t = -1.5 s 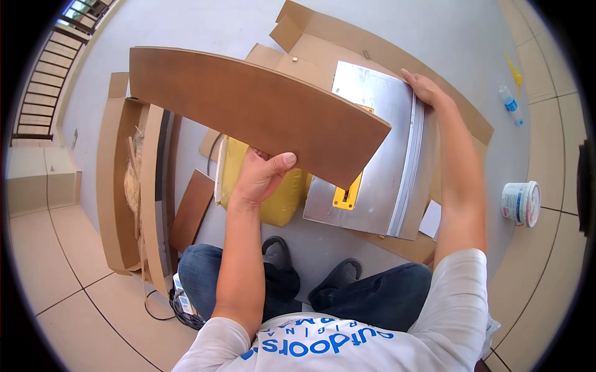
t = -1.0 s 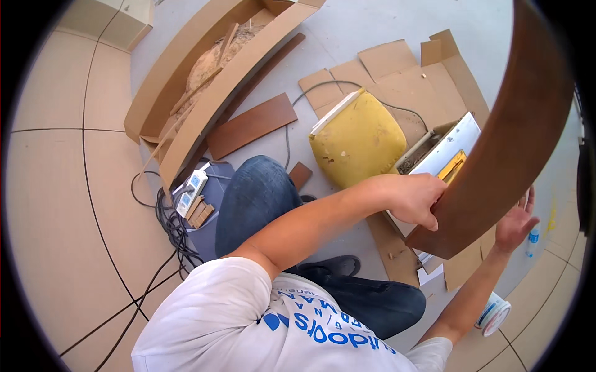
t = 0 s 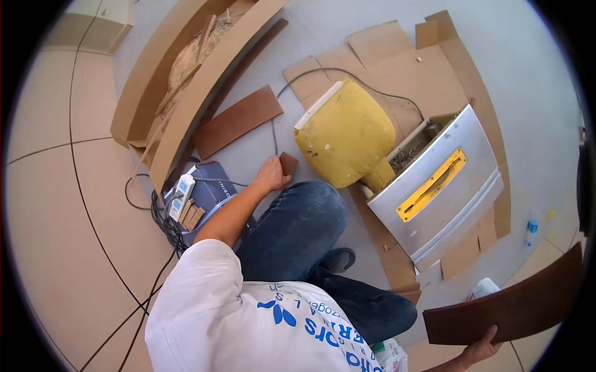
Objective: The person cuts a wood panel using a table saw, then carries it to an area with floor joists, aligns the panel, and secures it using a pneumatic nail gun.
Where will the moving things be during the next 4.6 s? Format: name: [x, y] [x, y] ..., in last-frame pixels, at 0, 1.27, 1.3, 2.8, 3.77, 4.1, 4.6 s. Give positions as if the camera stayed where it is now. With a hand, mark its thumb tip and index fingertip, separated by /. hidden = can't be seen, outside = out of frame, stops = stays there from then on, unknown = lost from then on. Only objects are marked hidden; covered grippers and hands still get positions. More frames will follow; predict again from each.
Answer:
long brown wood panel: [508, 307] hidden hidden outside outside outside outside
small brown wood piece: [287, 164] hidden hidden hidden hidden outside outside

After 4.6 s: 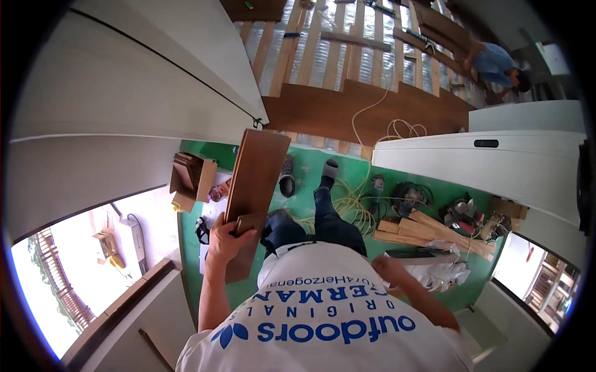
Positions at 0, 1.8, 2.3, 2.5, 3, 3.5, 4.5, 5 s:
long brown wood panel: [251, 195] outside outside outside outside outside [294, 5] [294, 18]
small brown wood piece: [250, 226] hidden hidden hidden hidden hidden outside [285, 14]
white door with black handle: [149, 74] [149, 74] [169, 72] [161, 64] [275, 72] [398, 135] [267, 113] [267, 113]
left hand: [253, 230]/[244, 220] outside outside outside outside [398, 11]/[400, 17] [409, 60]/[414, 69] outside
right hand: [372, 266]/[373, 264] outside outside outside outside outside [297, 2]/outside [298, 14]/[293, 12]

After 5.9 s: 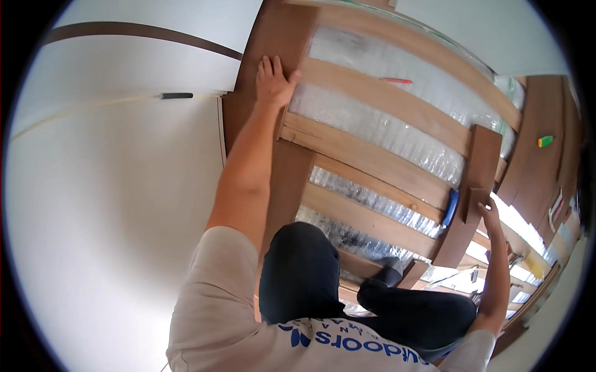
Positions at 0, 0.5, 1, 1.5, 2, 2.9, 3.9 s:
long brown wood panel: [473, 191] [483, 163] stops
left hand: [292, 72]/[271, 58] [300, 83]/[277, 64] [309, 70]/[297, 50] [307, 60]/[295, 41] [300, 45]/[285, 33] [299, 56]/[289, 41] [293, 56]/[268, 41]
right hand: [476, 201]/[482, 193] [418, 94]/[433, 84] [425, 100]/[438, 88] stops

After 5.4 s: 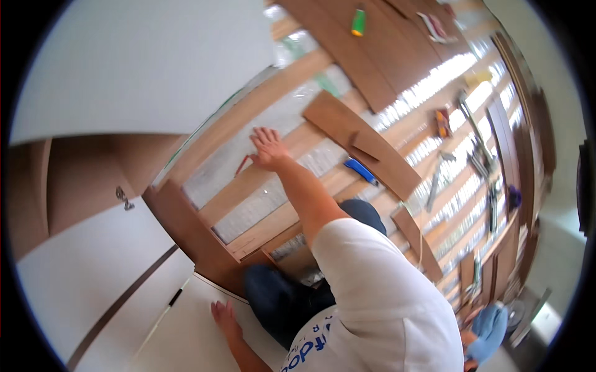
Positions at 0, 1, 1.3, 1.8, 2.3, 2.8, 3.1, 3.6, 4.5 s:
silver pneumatic nail gun: [481, 158] [481, 158] [481, 158] [468, 184] [469, 185] [478, 198] [411, 284] [393, 370] [375, 351]
pale yellow air hose: [420, 242] [423, 194] [416, 270] [430, 257] [430, 257] hidden hidden hidden hidden
left hand: [224, 304]/[215, 301] [256, 281]/[245, 266] [283, 276]/[274, 263] [233, 303]/[224, 295] [267, 335]/[259, 330] [258, 318]/[253, 311] [254, 314]/[248, 306] [377, 360]/[378, 363] outside/[343, 349]
right hand: [254, 155]/[254, 136] [420, 189]/[414, 193] [408, 283]/[408, 285] [460, 179]/[462, 170] [464, 174]/[462, 177] [478, 220]/[475, 200] [436, 299]/[432, 286] [425, 353]/[413, 348] [414, 328]/[385, 315]

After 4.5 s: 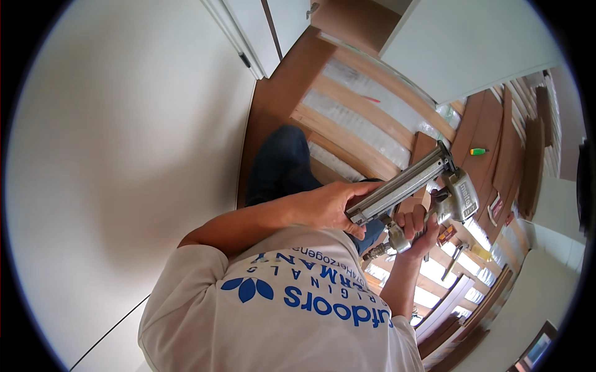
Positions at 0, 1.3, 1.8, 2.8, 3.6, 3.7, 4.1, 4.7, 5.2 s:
silver pneumatic nail gun: [424, 197] [385, 124] [349, 71] [341, 75] [343, 77] [343, 77] [355, 87] [342, 75] [342, 75]
pale yellow air hose: hidden [340, 84] [326, 66] [326, 68] [325, 64] [324, 64] [326, 55] [325, 65] [323, 64]
left hand: [366, 240]/[389, 186] [321, 53]/[310, 38] [313, 48]/[310, 39] [310, 44]/[312, 40] stops
right hand: [438, 217]/[432, 192] [361, 70]/[360, 77] [334, 36]/[334, 42] [329, 42]/[327, 44] [327, 39]/[326, 42] [327, 39]/[325, 42] [336, 38]/[337, 41] [327, 40]/[326, 44] [324, 38]/[325, 41]

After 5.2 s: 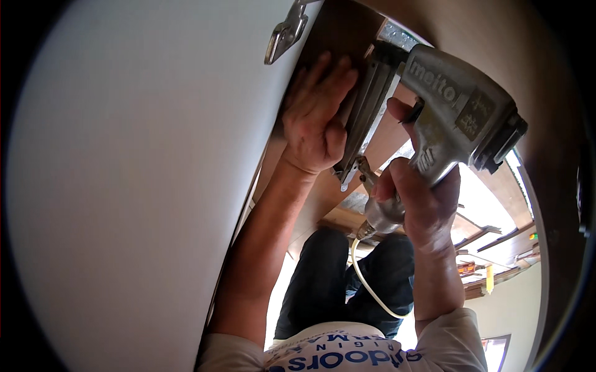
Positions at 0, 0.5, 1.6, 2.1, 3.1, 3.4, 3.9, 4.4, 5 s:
silver pneumatic nail gun: [426, 116] [449, 229] [435, 162] [441, 146] [469, 184] [470, 248] [413, 243] [421, 206] [428, 201]
pale yellow air hose: [361, 279] [375, 310] [356, 318] [361, 324] [405, 329] [407, 320] [344, 340] [358, 329] [361, 345]
left hand: [345, 119]/[354, 71] [343, 114]/[358, 74] [364, 115]/[365, 89] [358, 117]/[360, 92] [363, 128]/[356, 93] [359, 124]/[359, 92] [448, 81]/[456, 76] [434, 62]/[444, 64] [433, 62]/[450, 62]
right hand: [401, 164]/[403, 113] [427, 269]/[447, 225] [457, 188]/[439, 127] [442, 176]/[424, 119] [467, 202]/[456, 158] [457, 274]/[465, 252] [433, 251]/[429, 230] [458, 221]/[447, 175] [469, 208]/[438, 167]

